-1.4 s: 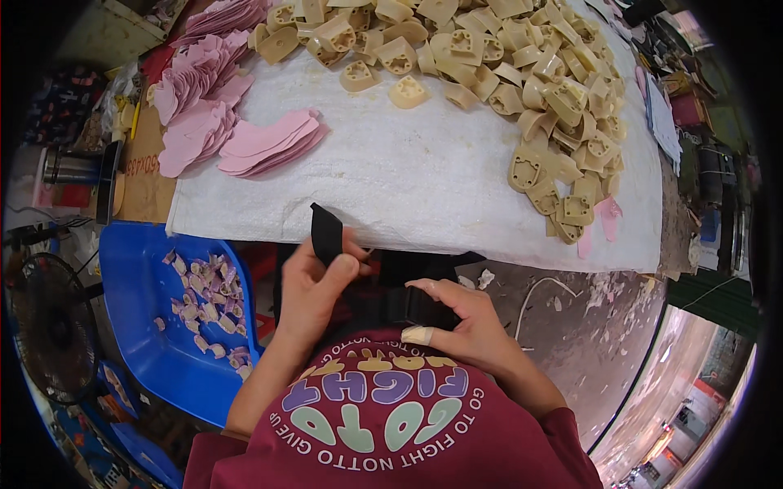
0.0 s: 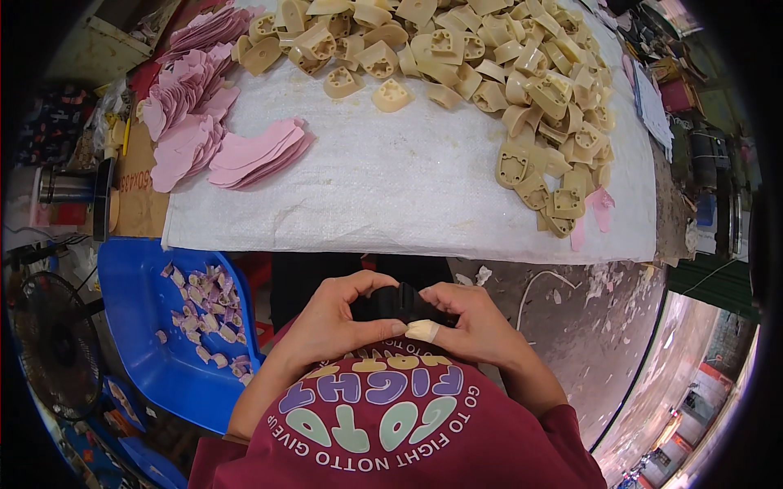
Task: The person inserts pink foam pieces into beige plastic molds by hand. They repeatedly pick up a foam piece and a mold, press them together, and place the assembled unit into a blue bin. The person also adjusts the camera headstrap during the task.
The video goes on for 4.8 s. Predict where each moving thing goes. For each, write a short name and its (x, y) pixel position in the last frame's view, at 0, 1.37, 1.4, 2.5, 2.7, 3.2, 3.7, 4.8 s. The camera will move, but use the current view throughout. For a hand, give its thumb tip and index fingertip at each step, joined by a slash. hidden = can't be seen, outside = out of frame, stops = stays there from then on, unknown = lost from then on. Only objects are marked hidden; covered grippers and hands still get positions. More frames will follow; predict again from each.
black webbing strap with buckle: (399, 303) (386, 298) (391, 298) (390, 305) (388, 309) (385, 304) (382, 302) (373, 304)
left hand: (402, 329)/(400, 294) (397, 325)/(389, 246) (399, 327)/(393, 246) (369, 304)/(371, 298) (369, 304)/(373, 296) (345, 295)/(331, 273) (356, 318)/(356, 325) (363, 301)/(359, 309)
right hand: (413, 333)/(419, 302) (403, 312)/(404, 257) (393, 316)/(396, 260) (395, 327)/(386, 279) (388, 335)/(382, 292) (388, 327)/(388, 288) (381, 334)/(379, 286) (384, 317)/(370, 279)

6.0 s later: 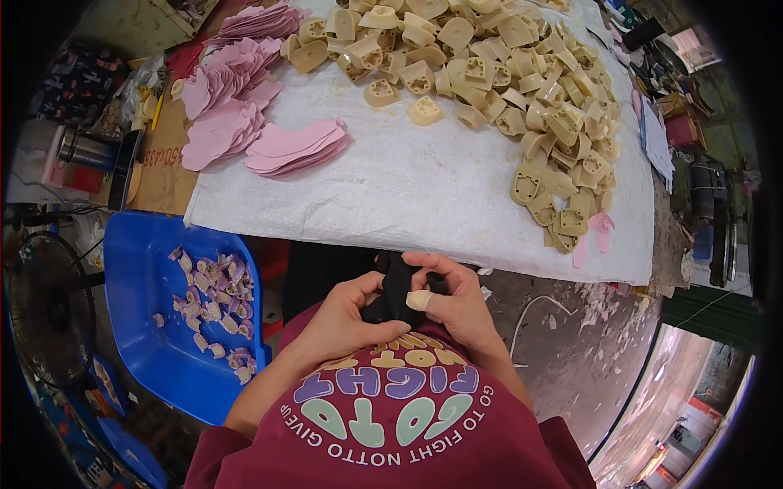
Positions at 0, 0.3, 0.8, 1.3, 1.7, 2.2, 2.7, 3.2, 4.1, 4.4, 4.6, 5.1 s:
black webbing strap with buckle: (395, 293) (400, 292) (397, 290) (392, 286) (388, 281) (394, 278) (391, 282) (392, 278) (401, 281) (398, 278) (395, 279) (392, 284)
left hand: (405, 330)/(403, 300) (400, 327)/(397, 301) (406, 327)/(405, 303) (402, 321)/(400, 295) (395, 311)/(390, 284) (407, 307)/(406, 282) (403, 310)/(393, 294) (404, 306)/(401, 283) (384, 269)/(386, 259) (356, 257)/(367, 258) (340, 258)/(356, 260) (320, 258)/(345, 266)
right hand: (413, 301)/(406, 261) (436, 295)/(424, 254) (423, 294)/(418, 256) (415, 298)/(414, 255) (410, 299)/(411, 255) (422, 283)/(429, 249) (414, 289)/(419, 248) (423, 293)/(424, 243) (387, 305)/(391, 271) (393, 302)/(392, 270) (395, 299)/(392, 267) (399, 301)/(396, 266)

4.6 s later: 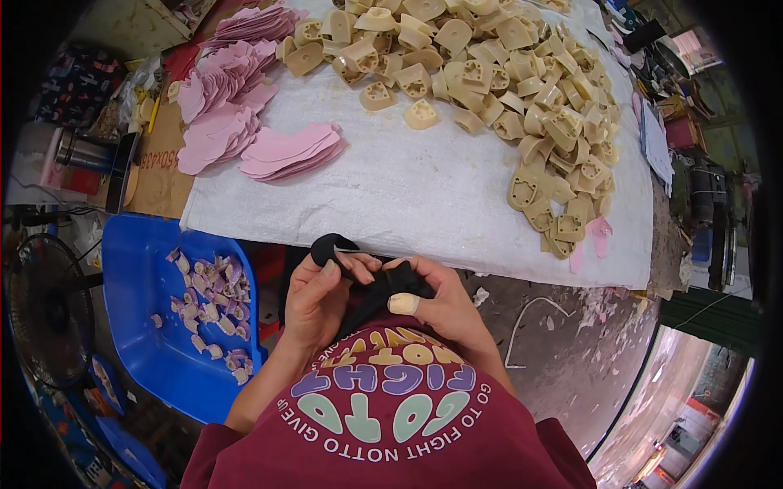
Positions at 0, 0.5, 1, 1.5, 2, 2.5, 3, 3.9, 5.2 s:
black webbing strap with buckle: (389, 285) (386, 290) (386, 297) (382, 301) (390, 282) (382, 270) stops
left hand: (334, 264)/(350, 266) (314, 264)/(338, 273) (306, 254)/(329, 266) (285, 250)/(311, 261) (385, 300)/(393, 266) (361, 270)/(376, 262) (368, 266)/(373, 266) (358, 268)/(357, 256) (320, 241)/(345, 246)
right hand: (389, 305)/(387, 272) (393, 306)/(390, 271) (382, 320)/(381, 287) (381, 323)/(380, 294) (393, 306)/(395, 270) (407, 294)/(405, 258) (408, 288)/(404, 267) (411, 300)/(396, 254) (411, 280)/(406, 263)

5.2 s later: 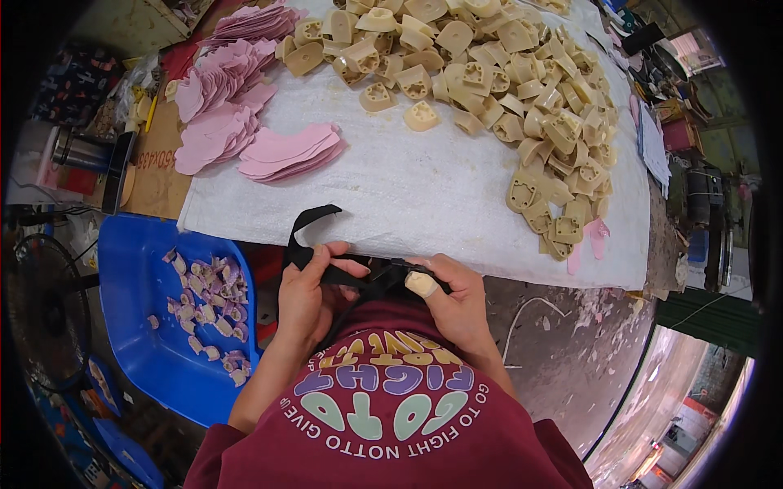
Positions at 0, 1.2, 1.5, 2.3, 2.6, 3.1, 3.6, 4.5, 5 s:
black webbing strap with buckle: (385, 276) (382, 283) (380, 280) (382, 294) (383, 299) (384, 295) (387, 292) (381, 280) (385, 280)
left hand: (319, 242)/(344, 248) (399, 313)/(385, 269) (385, 305)/(376, 265) (377, 312)/(383, 279) (385, 320)/(389, 285) (389, 316)/(389, 276) (388, 316)/(387, 276) (388, 308)/(375, 271) (395, 307)/(382, 272)
right hand: (410, 282)/(406, 264) (426, 282)/(420, 264) (405, 287)/(404, 268) (391, 303)/(382, 268) (396, 300)/(386, 264) (406, 297)/(401, 253) (412, 294)/(407, 256) (400, 289)/(407, 280) (407, 281)/(410, 282)

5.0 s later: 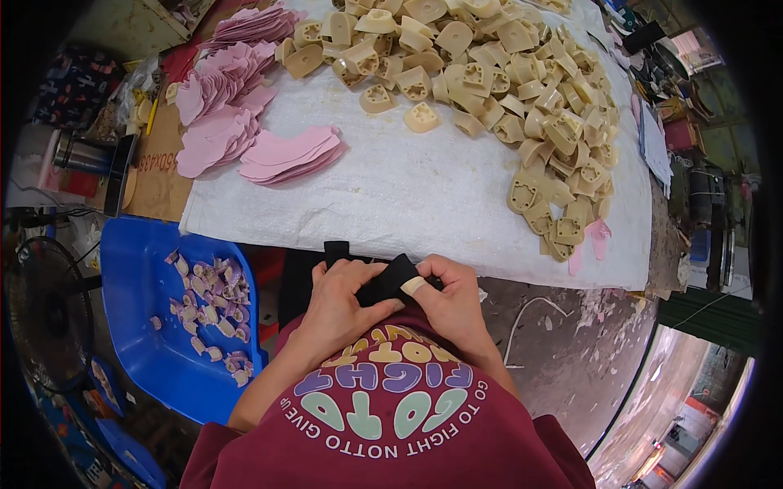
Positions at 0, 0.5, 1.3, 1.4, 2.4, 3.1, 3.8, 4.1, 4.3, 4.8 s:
left hand: (395, 309)/(383, 274) (398, 306)/(381, 275) (388, 299)/(388, 268) (387, 299)/(386, 267) (380, 289)/(385, 289) (379, 295)/(387, 290) (384, 318)/(391, 301) (384, 306)/(396, 283) (381, 298)/(395, 281) (388, 305)/(386, 275)
right hand: (407, 283)/(411, 283) (400, 284)/(405, 283) (403, 276)/(403, 263) (404, 277)/(405, 260) (401, 300)/(397, 277) (426, 285)/(433, 252) (413, 293)/(419, 259) (418, 288)/(423, 256) (413, 283)/(419, 249) (410, 286)/(414, 251)

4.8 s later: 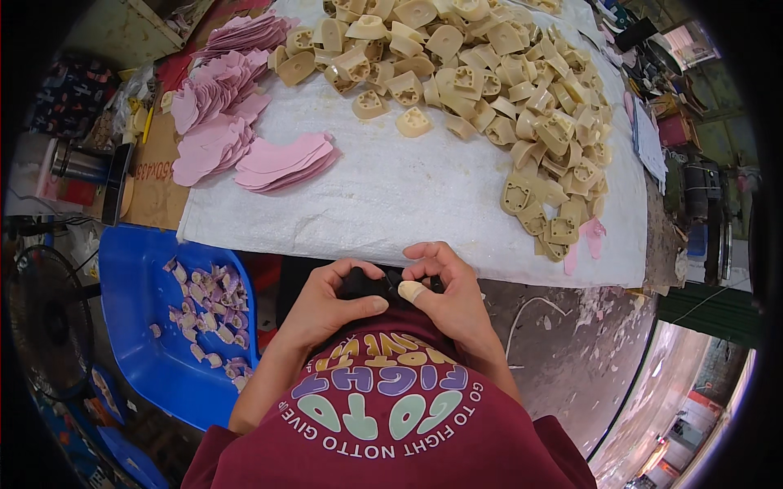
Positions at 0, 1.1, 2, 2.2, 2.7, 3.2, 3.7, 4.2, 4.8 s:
black webbing strap with buckle: (383, 285) (378, 292) (375, 300) (372, 302) (364, 304) (369, 310) (367, 310) (364, 309) (358, 305)
left hand: (385, 309)/(381, 279) (370, 323)/(355, 300) (365, 322)/(353, 290) (355, 310)/(344, 293) (355, 320)/(345, 300) (356, 316)/(349, 310) (342, 309)/(330, 311) (343, 305)/(330, 309) (325, 288)/(347, 285)
right hand: (406, 290)/(409, 255) (408, 284)/(415, 257) (383, 324)/(373, 281) (384, 324)/(375, 284) (362, 339)/(358, 294) (353, 340)/(346, 303) (357, 337)/(354, 298) (360, 333)/(357, 295) (365, 329)/(361, 295)

